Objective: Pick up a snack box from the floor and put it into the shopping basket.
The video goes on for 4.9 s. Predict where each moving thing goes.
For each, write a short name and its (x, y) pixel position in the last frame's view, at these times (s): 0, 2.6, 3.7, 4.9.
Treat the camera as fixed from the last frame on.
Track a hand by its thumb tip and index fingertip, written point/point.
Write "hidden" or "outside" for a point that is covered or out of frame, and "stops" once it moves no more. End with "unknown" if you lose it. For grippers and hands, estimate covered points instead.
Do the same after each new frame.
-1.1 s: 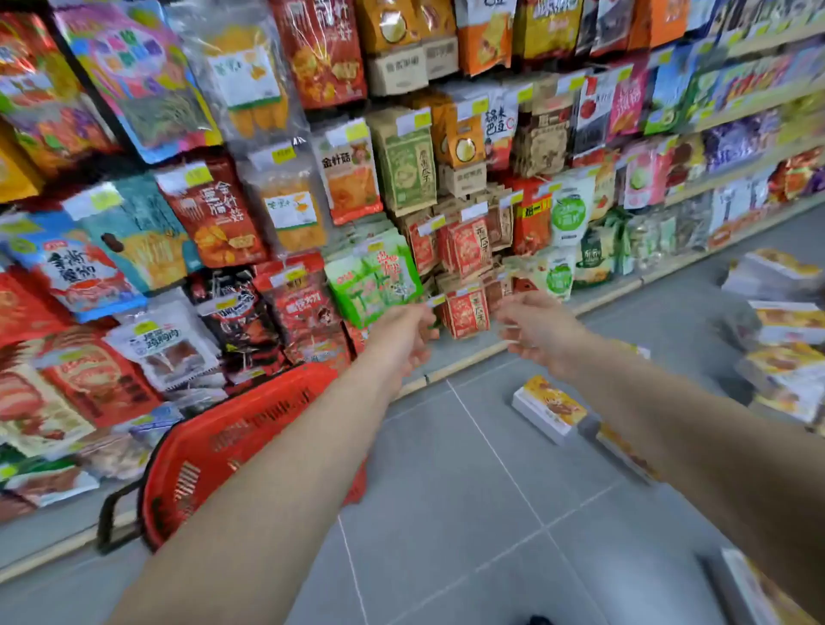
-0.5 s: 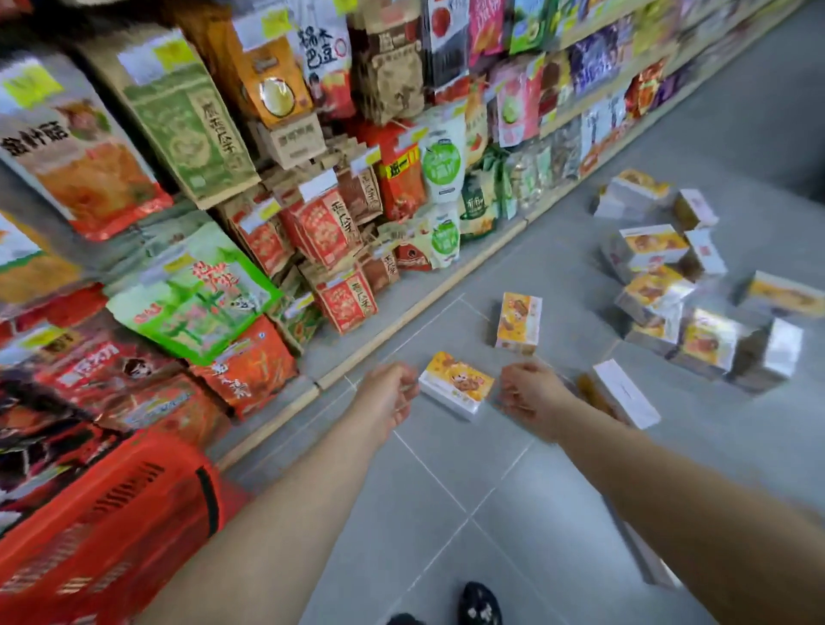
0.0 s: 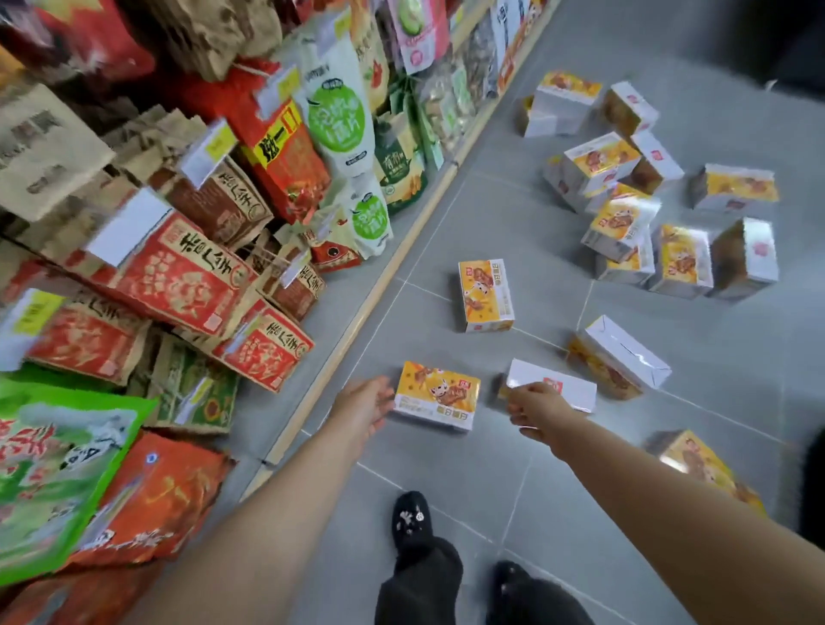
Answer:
yellow and white snack box: (437, 396) outside outside outside
left hand: (386, 383)/(390, 383) outside outside outside
right hand: (513, 397)/(515, 400) outside outside outside

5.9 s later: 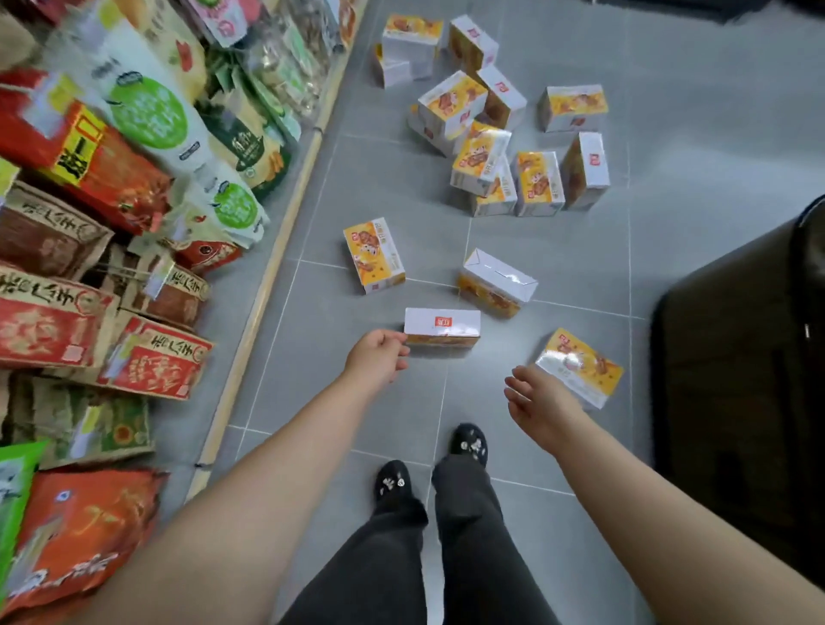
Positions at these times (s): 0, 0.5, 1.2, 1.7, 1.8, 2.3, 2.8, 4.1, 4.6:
yellow and white snack box: (442, 327) (442, 327) (444, 321) (417, 265) (406, 245) (350, 302) outside outside outside
left hand: (391, 339)/(404, 338) (414, 316)/(416, 316) (419, 328)/(412, 328) (376, 251)/(368, 271) (356, 241)/(352, 256) (275, 346)/(283, 354) outside outside outside
right hand: (513, 371)/(511, 374) (498, 311)/(496, 315) (467, 327)/(473, 327) (446, 258)/(464, 264) (439, 235)/(460, 243) (379, 246)/(394, 238) (219, 616)/(243, 549) outside outside

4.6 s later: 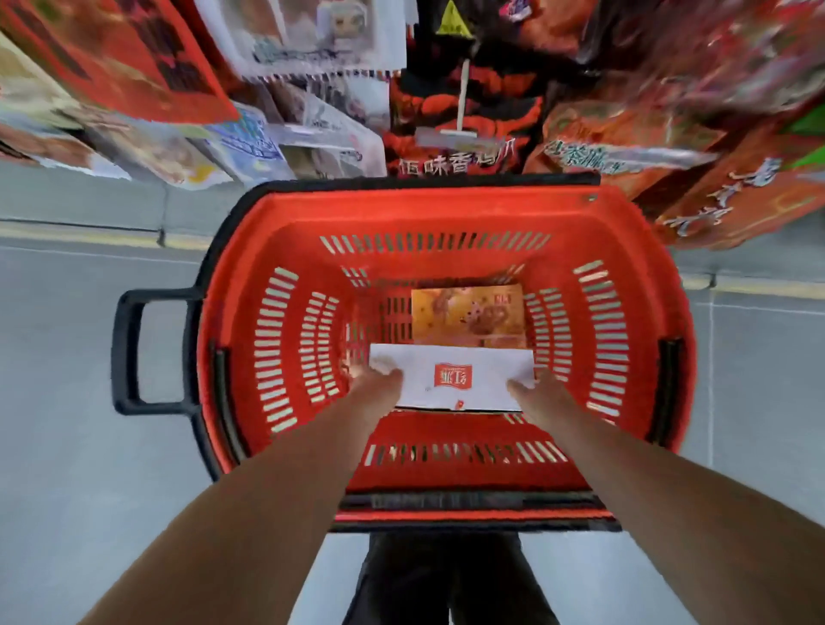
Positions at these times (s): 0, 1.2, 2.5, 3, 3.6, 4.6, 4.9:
yellow and white snack box: (451, 378) (491, 388) stops
left hand: (396, 374)/(361, 371) (566, 335)/(571, 328) unknown
right hand: (510, 378)/(533, 371) (651, 404)/(633, 383) unknown

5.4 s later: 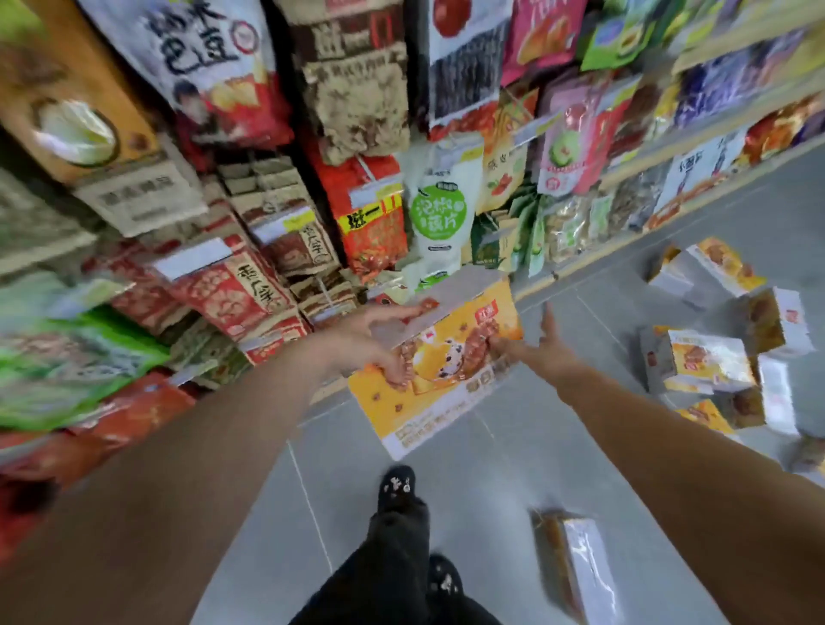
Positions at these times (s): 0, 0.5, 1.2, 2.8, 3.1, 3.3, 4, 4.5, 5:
yellow and white snack box: (436, 362) (235, 553) outside (68, 580) (43, 572) stops
left hand: (405, 380)/(428, 310) outside/(117, 577) outside outside outside outside outside outside outside
right hand: (491, 339)/(535, 307) (245, 549)/(247, 449) outside (2, 604)/(25, 583) outside outside outside outside outside

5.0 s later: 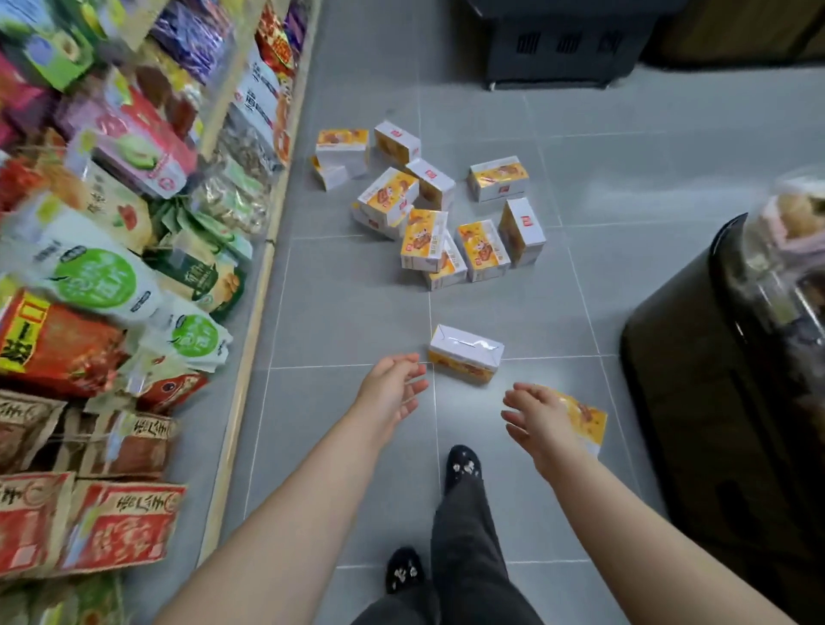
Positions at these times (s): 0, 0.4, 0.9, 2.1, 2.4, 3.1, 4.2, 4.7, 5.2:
yellow and white snack box: (465, 353) (465, 353) (468, 353) (416, 342) (362, 339) outside outside outside outside
left hand: (415, 367)/(419, 359) (431, 321)/(434, 317) (436, 321)/(433, 329) (375, 330)/(373, 332) (305, 361)/(300, 349) outside outside unknown
right hand: (508, 392)/(511, 386) (505, 337)/(509, 335) (498, 341)/(503, 352) (441, 322)/(449, 323) (386, 302)/(399, 298) outside outside outside outside

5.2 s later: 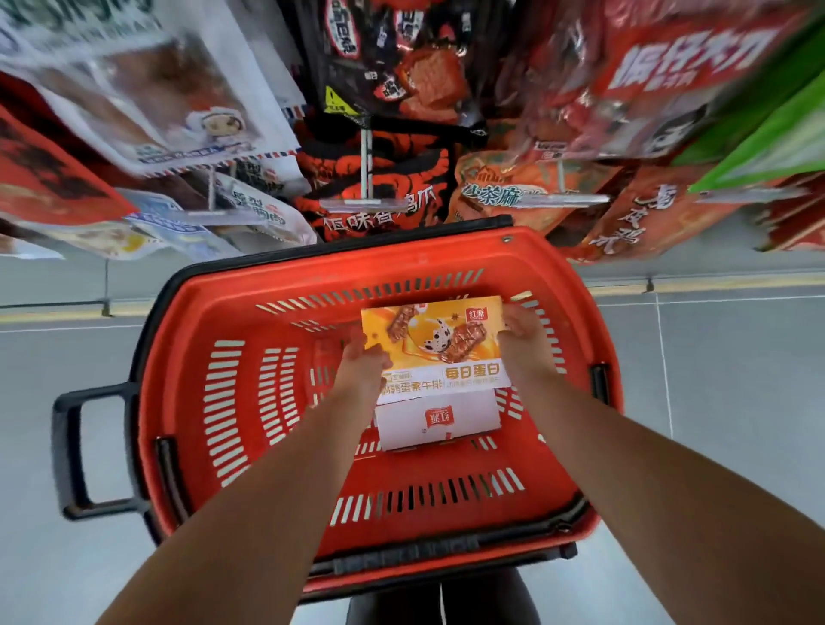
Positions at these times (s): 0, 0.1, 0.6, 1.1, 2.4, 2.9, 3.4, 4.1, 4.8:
left hand: (386, 359)/(373, 339) (390, 378)/(381, 349) outside/(744, 599) unknown
right hand: (503, 343)/(495, 311) (519, 361)/(509, 333) outside unknown

